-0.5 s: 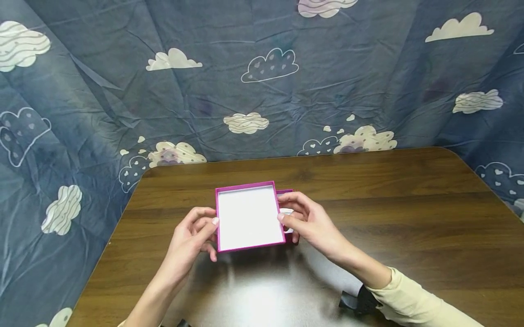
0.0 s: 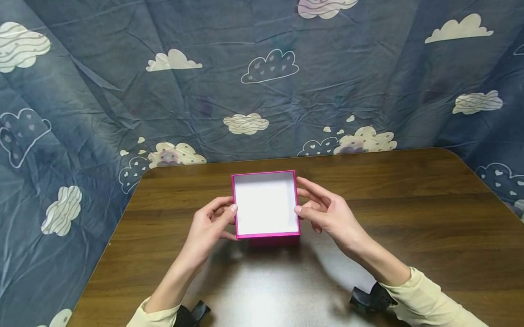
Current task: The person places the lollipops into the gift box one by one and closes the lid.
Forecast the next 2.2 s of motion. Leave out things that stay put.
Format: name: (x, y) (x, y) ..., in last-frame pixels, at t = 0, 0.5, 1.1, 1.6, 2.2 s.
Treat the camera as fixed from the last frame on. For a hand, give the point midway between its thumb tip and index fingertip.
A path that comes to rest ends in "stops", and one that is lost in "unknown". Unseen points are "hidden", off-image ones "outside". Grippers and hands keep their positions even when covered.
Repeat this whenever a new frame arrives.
pink square gift box lid: (266, 205) (275, 193) (273, 200) (270, 201) (272, 209)

